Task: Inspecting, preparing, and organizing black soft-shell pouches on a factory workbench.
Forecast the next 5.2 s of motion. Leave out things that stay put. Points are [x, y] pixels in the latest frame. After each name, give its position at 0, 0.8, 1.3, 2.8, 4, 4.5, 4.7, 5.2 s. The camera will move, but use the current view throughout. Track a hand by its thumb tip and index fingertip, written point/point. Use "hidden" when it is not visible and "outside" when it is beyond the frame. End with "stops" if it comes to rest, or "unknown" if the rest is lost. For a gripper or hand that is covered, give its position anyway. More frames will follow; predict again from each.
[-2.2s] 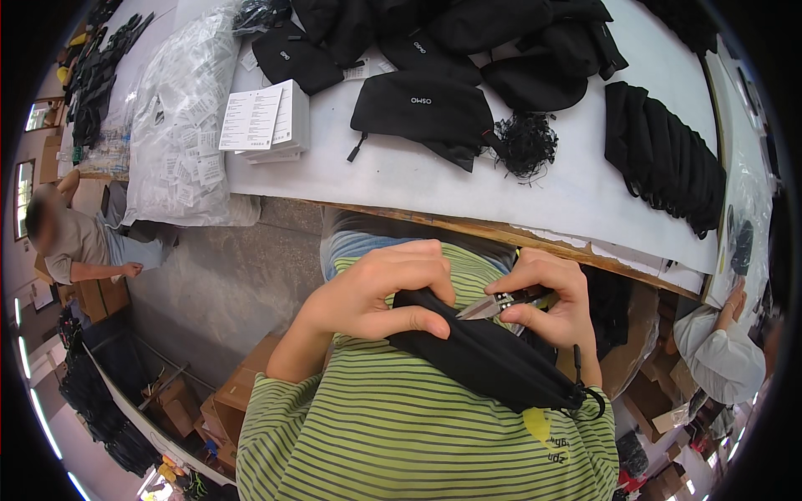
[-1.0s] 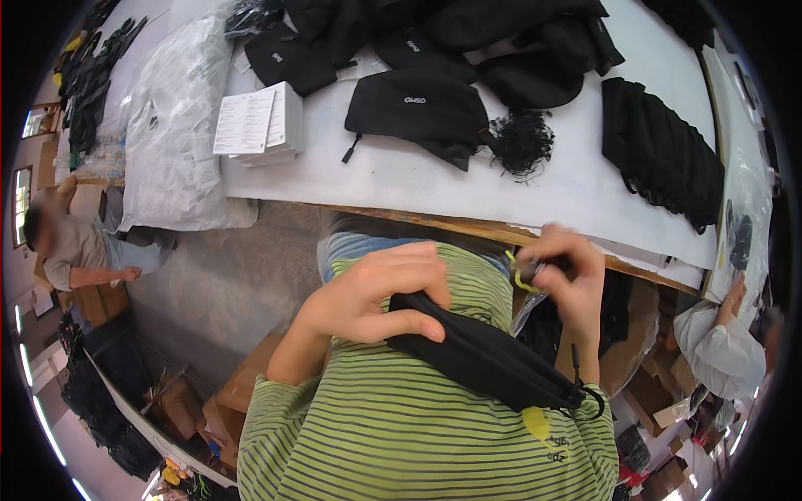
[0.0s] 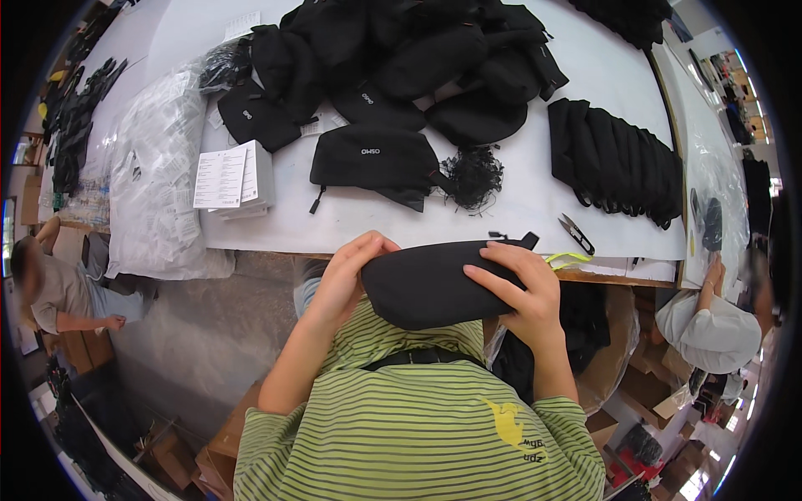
black zip pouch: [441, 284] [434, 270] [420, 275] [557, 239] [671, 182] hidden hidden hidden
stacked row of black pouches: [615, 160] [615, 160] [615, 160] [615, 160] [627, 158] [626, 133] [660, 72] hidden
left hand: [384, 241]/[392, 247] [401, 255]/[402, 212] [388, 252]/[385, 253] [429, 240]/[440, 217] [579, 170]/[542, 151] [592, 137]/[576, 103] [628, 62]/[614, 36] unknown
right hand: [484, 299]/[471, 267] [479, 270]/[471, 230] [571, 241]/[583, 229] [596, 248]/[596, 231] [656, 196]/[658, 195] [625, 173]/[631, 175] [660, 117]/[665, 120] unknown

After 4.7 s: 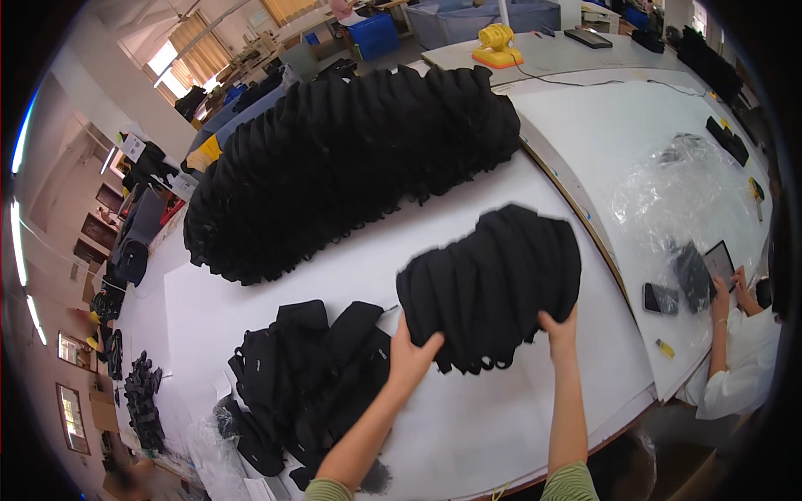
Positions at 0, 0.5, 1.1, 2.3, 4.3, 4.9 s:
stacked row of black pouches: [489, 288] [400, 70] [383, 76] hidden hidden hidden
black tag string: hidden hidden hidden hidden [337, 490] outside
left hand: [438, 330]/[418, 299] [347, 69]/[316, 72] [344, 84]/[332, 79] unknown
right hand: [534, 310]/[556, 281] [449, 61]/[488, 38] [495, 103]/[526, 90] [394, 459]/[395, 448] [336, 490]/[336, 489] outside

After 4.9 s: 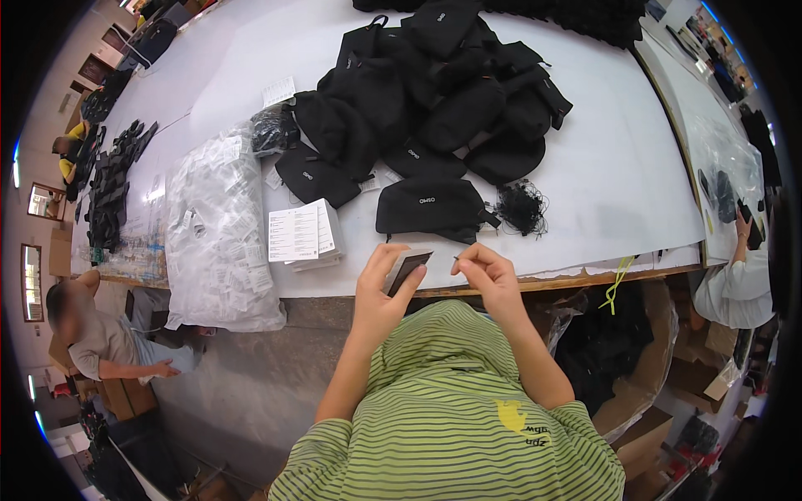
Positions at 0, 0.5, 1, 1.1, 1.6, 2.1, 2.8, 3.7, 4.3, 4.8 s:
black zip pouch: [430, 208] [430, 208] [430, 208] [430, 208] [430, 208] [424, 212] [412, 242] [404, 257] [404, 259] [418, 256]
black and white hang tag: [409, 271] [421, 280] [421, 292] [431, 292] [451, 291] [502, 271] hidden hidden hidden hidden
black tag string: [457, 259] [447, 264] [451, 282] [453, 286] [463, 276] [519, 261] [434, 288] [434, 297] [437, 304] hidden
left hand: [422, 267]/[415, 257] [432, 278]/[431, 266] [437, 293]/[441, 279] [434, 293]/[441, 287] [459, 271]/[458, 273] [478, 242]/[487, 228] [427, 297]/[425, 287] [425, 303]/[420, 301] [429, 310]/[426, 306] [489, 362]/[487, 356]
right hand: [464, 261]/[459, 270] [448, 269]/[454, 272] [454, 284]/[458, 275] [457, 288]/[462, 281] [466, 286]/[466, 286] [516, 269]/[513, 272] [441, 300]/[440, 292] [455, 295]/[458, 293] [443, 304]/[441, 299] [415, 302]/[419, 268]

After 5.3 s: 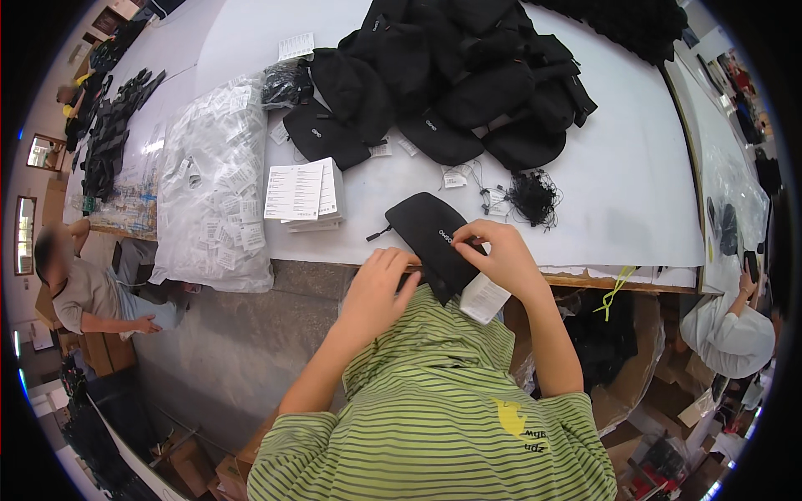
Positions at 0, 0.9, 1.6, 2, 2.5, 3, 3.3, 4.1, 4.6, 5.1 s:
black zip pouch: [436, 242] [439, 255] [430, 275] [431, 287] [421, 292] [411, 268] [395, 271] [411, 279] [436, 296] [444, 304]
black and white hang tag: hidden hidden hidden hidden hidden [467, 302] [483, 300] [543, 211] [523, 201] hidden
black tag string: hidden hidden hidden hidden hidden [461, 288] [481, 266] [513, 257] [521, 260] hidden
left hand: [416, 279]/[417, 265] [429, 279]/[447, 262] [408, 293]/[423, 281] [407, 304]/[417, 295] [411, 312]/[417, 309] [389, 292]/[379, 282] [362, 279]/[354, 275] [388, 301]/[376, 298] [404, 316]/[396, 309] [429, 318]/[423, 307]
right hand: [461, 248]/[461, 240] [477, 255]/[476, 244] [455, 296]/[452, 284] [453, 298]/[450, 290] [447, 317]/[443, 309] [476, 329]/[460, 286] [486, 286]/[483, 272] [547, 212]/[530, 212] [532, 190]/[524, 214] [454, 306]/[465, 293]

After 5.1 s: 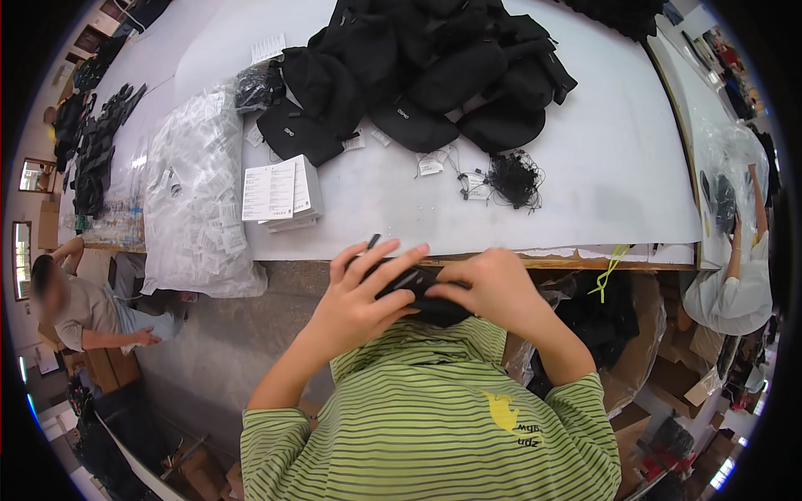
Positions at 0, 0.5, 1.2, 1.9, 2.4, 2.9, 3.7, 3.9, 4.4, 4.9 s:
black zip pouch: [420, 293] [429, 293] [444, 225] [442, 224] [453, 229] [416, 210] [390, 206] [378, 206] [428, 234] [426, 240]
left hand: [408, 308]/[400, 298] [447, 219]/[439, 213] [427, 174]/[427, 163] [427, 165]/[426, 157] [445, 223]/[445, 214] [428, 218]/[427, 205] [392, 208]/[392, 192] [377, 208]/[378, 191] [438, 241]/[437, 222] [434, 230]/[437, 220]
right hand: [432, 295]/[444, 281] [456, 321]/[466, 298] [476, 249]/[478, 238] [477, 247]/[484, 239] [475, 254]/[480, 247] [450, 253]/[461, 241] [446, 270]/[452, 251] [454, 276]/[454, 257] [471, 201]/[477, 181] [475, 201]/[475, 198]

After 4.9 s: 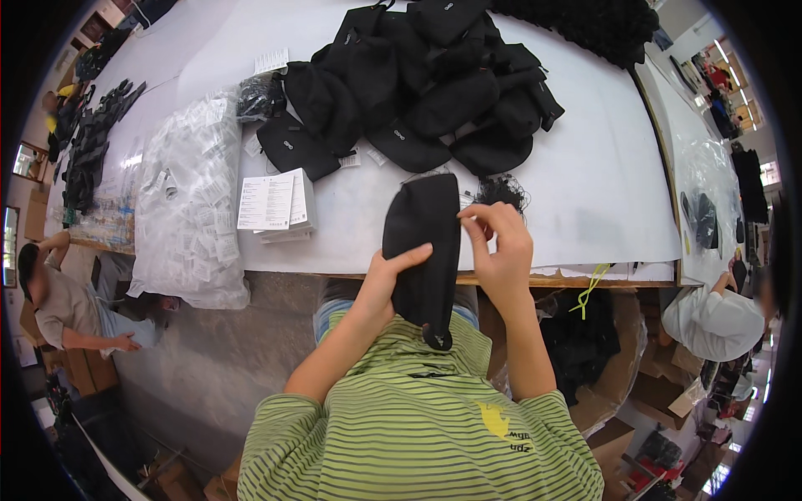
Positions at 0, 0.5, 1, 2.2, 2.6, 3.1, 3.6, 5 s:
black zip pouch: [422, 254] [384, 224] [427, 232] [588, 169] stops
black and white hang tag: hidden hidden hidden [267, 203] [268, 201] [275, 197] [394, 222] [431, 230]
black tag string: hidden hidden hidden hidden hidden [465, 126] [458, 195] [438, 239]
left hand: [427, 246]/[429, 237] [380, 211]/[397, 212] [399, 245]/[394, 218] [274, 205]/[238, 187] [275, 202]/[239, 184] [269, 197]/[255, 191] [420, 230]/[412, 197] [418, 177]/[414, 165]
right hand: [468, 219]/[469, 217] [433, 289]/[432, 284] [466, 274]/[460, 228] [464, 180]/[467, 178] [407, 187]/[408, 180] [474, 124]/[479, 122] [461, 208]/[466, 206] [438, 243]/[437, 243]

